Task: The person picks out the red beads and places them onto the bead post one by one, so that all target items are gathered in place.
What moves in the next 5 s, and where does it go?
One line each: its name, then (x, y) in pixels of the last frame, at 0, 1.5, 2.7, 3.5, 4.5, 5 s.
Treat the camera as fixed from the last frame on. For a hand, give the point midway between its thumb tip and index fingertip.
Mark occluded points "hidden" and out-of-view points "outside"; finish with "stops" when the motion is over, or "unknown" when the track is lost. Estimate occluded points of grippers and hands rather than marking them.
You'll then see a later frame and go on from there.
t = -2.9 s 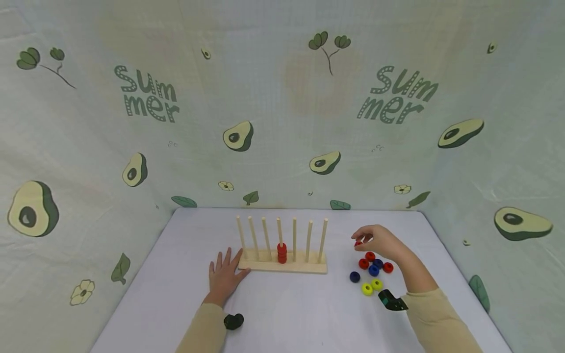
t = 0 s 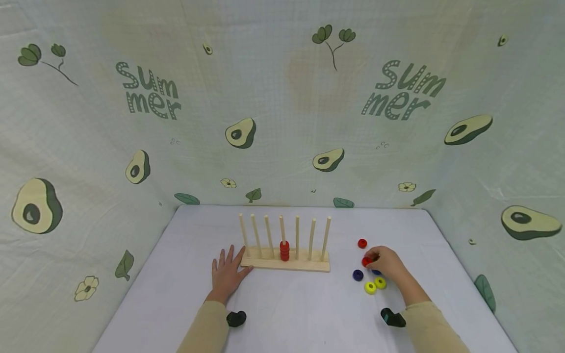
red bead: (366, 262) (367, 261) (351, 258) (335, 253) (310, 245) (297, 234)
right hand: (371, 266) (370, 267) (354, 264) (336, 259) (311, 251) (297, 240)

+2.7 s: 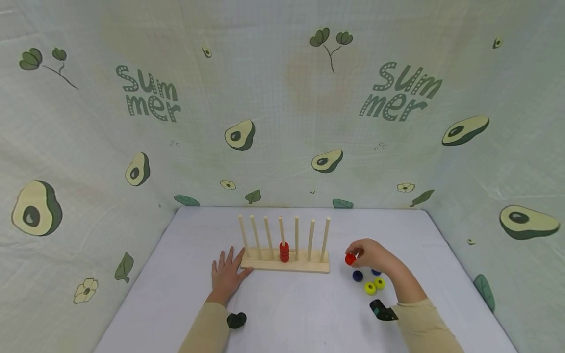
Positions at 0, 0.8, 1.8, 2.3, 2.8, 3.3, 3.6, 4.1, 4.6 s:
red bead: (350, 259) (335, 254) (309, 245) (296, 234) (288, 226) (285, 221) (284, 221) (283, 216) (282, 213)
right hand: (353, 264) (336, 260) (310, 251) (296, 241) (287, 230) (283, 227) (282, 225) (284, 218) (282, 217)

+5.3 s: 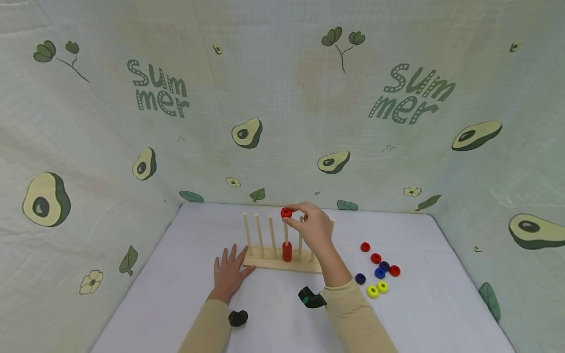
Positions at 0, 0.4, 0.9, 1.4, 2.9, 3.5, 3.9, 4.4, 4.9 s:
red bead: (286, 213) (285, 214) (284, 216) (285, 217) (287, 241) stops
right hand: (286, 216) (285, 217) (285, 219) (285, 221) (287, 224) (290, 224) (299, 229) (316, 237) (336, 244)

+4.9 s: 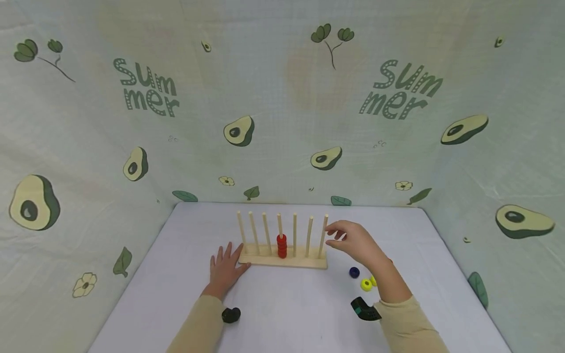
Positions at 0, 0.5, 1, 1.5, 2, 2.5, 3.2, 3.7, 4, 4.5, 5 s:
red bead: (369, 252) (369, 252) (369, 252) (369, 252) (369, 252) (369, 252) (368, 250) (368, 250) (368, 251) (365, 255) (356, 257)
right hand: (329, 240) (346, 240) (361, 239) (367, 246) (373, 250) (375, 254) (373, 256) (373, 257) (373, 257) (369, 261) (359, 262)

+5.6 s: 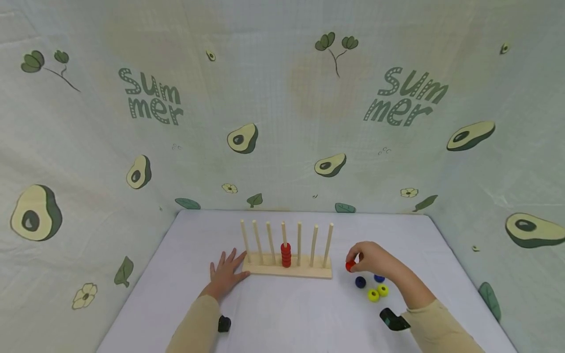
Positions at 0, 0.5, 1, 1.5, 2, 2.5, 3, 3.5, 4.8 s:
red bead: (350, 266) (339, 265) (325, 261) (313, 251) (304, 240) (297, 234) (292, 229) (288, 227) (284, 220)
right hand: (353, 272) (341, 272) (326, 268) (315, 258) (304, 246) (297, 239) (292, 234) (289, 232) (283, 224)

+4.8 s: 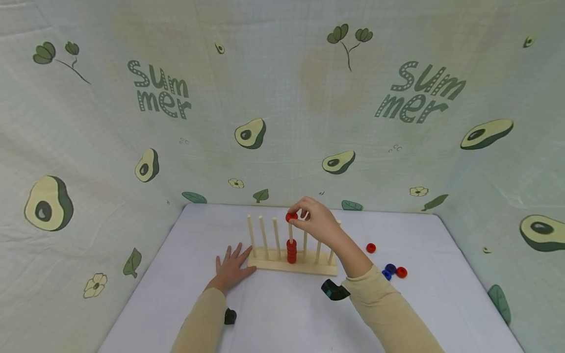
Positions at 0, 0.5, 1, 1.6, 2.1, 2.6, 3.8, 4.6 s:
red bead: (291, 217) (290, 217) (289, 219) (289, 221) (289, 221) (289, 221) (292, 239) (292, 239)
right hand: (290, 221) (289, 221) (288, 222) (287, 225) (287, 225) (287, 226) (292, 226) (320, 225)

